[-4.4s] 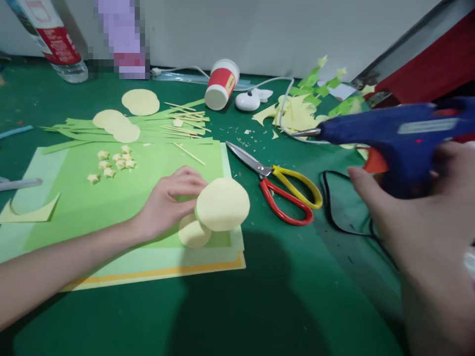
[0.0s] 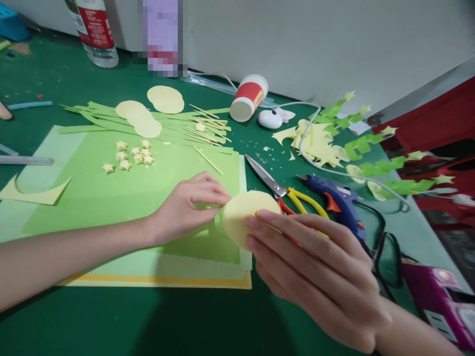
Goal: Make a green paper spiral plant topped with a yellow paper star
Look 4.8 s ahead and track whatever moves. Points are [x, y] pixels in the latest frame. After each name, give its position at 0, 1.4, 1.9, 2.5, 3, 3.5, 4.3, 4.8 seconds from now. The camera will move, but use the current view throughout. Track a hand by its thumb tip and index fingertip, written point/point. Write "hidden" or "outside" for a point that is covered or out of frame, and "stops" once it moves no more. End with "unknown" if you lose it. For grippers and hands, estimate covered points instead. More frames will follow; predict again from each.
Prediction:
green paper spiral plant with yellow star: [220, 221] [221, 221] [224, 197] [299, 222] [309, 221] [362, 187] [286, 165] [299, 188]
yellow paper circle: [251, 220] [250, 220] [228, 168] [319, 156] [341, 182] [316, 197] [270, 183] [275, 197]
left hand: [238, 211]/[231, 225] [233, 210]/[231, 227] [234, 197]/[236, 192] [328, 239]/[312, 225] [303, 232]/[305, 250] [279, 172]/[285, 213] [286, 198]/[298, 234] [275, 199]/[252, 234]
right hand: [254, 249]/[244, 246] [258, 232]/[237, 218] [328, 202]/[356, 179] [370, 244]/[355, 260] [342, 250]/[320, 259] unknown

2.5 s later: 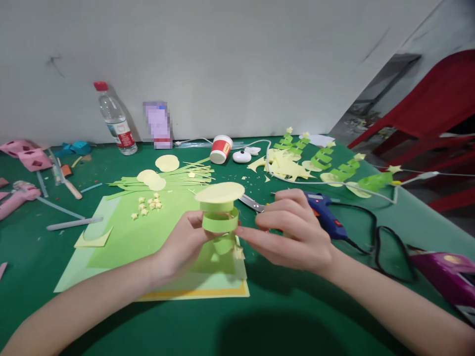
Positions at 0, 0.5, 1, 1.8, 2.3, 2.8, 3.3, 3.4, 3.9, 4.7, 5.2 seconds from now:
green paper spiral plant with yellow star: [220, 222] [233, 221] [248, 200] [224, 195] [236, 206] [222, 203] [234, 204] [230, 204] [223, 210] [223, 203] [217, 198]
yellow paper circle: [220, 192] [240, 200] [232, 209] [220, 206] [225, 213] [223, 216] [225, 218] [225, 220] [221, 225] [219, 223] [220, 214]
left hand: [237, 227]/[235, 223] [232, 228]/[237, 238] [218, 200]/[232, 221] [227, 212]/[239, 232] [228, 215]/[222, 239] [224, 217]/[221, 234] [223, 210]/[220, 221] [222, 208]/[219, 219] [224, 214]/[222, 213] [224, 210]/[221, 211] [214, 197]/[210, 199]
right hand: [247, 225]/[236, 232] [245, 232]/[240, 240] [248, 207]/[259, 207] [230, 218]/[235, 221] [226, 225]/[238, 226] [226, 212]/[228, 221] [225, 219]/[233, 223] [224, 221]/[232, 224] [222, 224]/[228, 223] [219, 220]/[221, 224] [219, 214]/[219, 217]

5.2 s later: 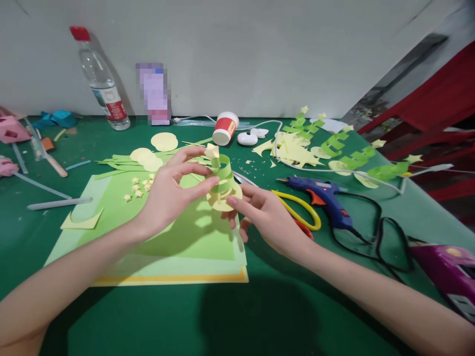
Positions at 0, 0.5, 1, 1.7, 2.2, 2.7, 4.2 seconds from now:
green paper spiral plant with yellow star: [222, 180] [220, 176] [229, 184] [235, 176] [233, 173] [234, 171] [228, 144]
yellow paper circle: [224, 199] [222, 197] [225, 202] [228, 195] [223, 190] [226, 191] [223, 178]
left hand: [218, 179]/[214, 182] [218, 177]/[214, 181] [223, 186]/[220, 184] [221, 189]/[216, 213] [217, 183]/[212, 208] [219, 185]/[213, 211] [208, 175]/[204, 198]
right hand: [224, 198]/[221, 202] [236, 189]/[240, 189] [222, 201]/[228, 210] [227, 199]/[234, 209] [235, 200]/[234, 207] [247, 185]/[246, 175] [328, 146]/[328, 151]

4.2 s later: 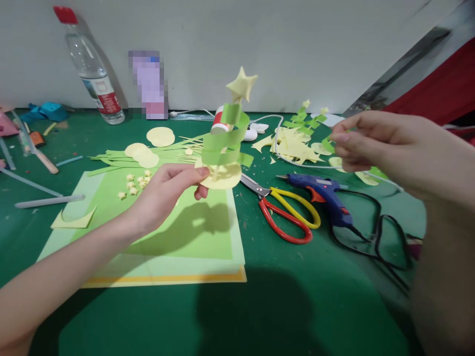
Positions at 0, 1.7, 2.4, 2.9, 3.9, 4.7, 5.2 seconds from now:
green paper spiral plant with yellow star: [226, 138] [204, 195] stops
yellow paper circle: [220, 176] [203, 207] stops
right hand: [330, 141]/[330, 147] [343, 108]/[352, 112] [423, 86]/[430, 107] [452, 61]/[429, 84] [355, 81]/[321, 121] [216, 196]/[217, 189] [209, 188]/[217, 192]

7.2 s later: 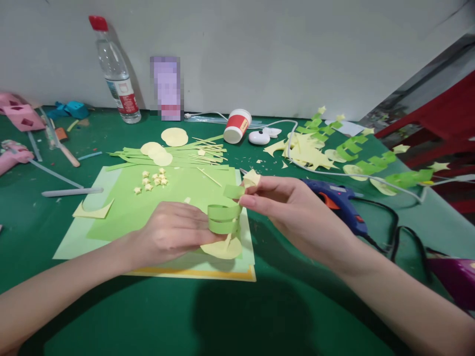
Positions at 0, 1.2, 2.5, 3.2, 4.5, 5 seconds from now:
green paper spiral plant with yellow star: [226, 215] [217, 215] [212, 213] [215, 214] [212, 199] [223, 194]
yellow paper circle: [221, 245] [211, 222] [213, 207] [216, 226] [216, 222] [219, 231]
left hand: [215, 242]/[229, 247] [216, 224]/[216, 226] [214, 219]/[211, 219] [212, 221]/[229, 221] [212, 223]/[220, 225] [197, 219]/[212, 233]
right hand: [236, 203]/[247, 212] [225, 221]/[225, 221] [223, 222]/[239, 233] [218, 226]/[236, 248] [223, 219]/[211, 234] [261, 182]/[250, 183]

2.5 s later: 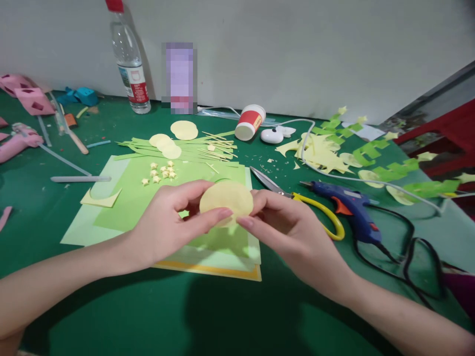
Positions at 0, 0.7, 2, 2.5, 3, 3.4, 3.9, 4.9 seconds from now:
green paper spiral plant with yellow star: [226, 208] [228, 209] [227, 193] [241, 188] [239, 206] [228, 198] [233, 198] [233, 198]
yellow paper circle: [226, 202] [229, 221] [230, 217] [234, 226] [227, 230] [228, 207] [229, 205] [231, 205]
left hand: [229, 214]/[225, 213] [227, 216]/[244, 217] [227, 218]/[235, 220] [212, 212]/[228, 228] [219, 213]/[226, 211] [196, 193]/[210, 191] [199, 197]/[212, 199] [214, 206]/[223, 210]
right hand: [238, 217]/[253, 229] [233, 221]/[251, 245] [237, 215]/[225, 229] [281, 178]/[270, 178] [264, 191]/[273, 195] [233, 194]/[233, 190] [252, 206]/[242, 181] [240, 196]/[238, 200]

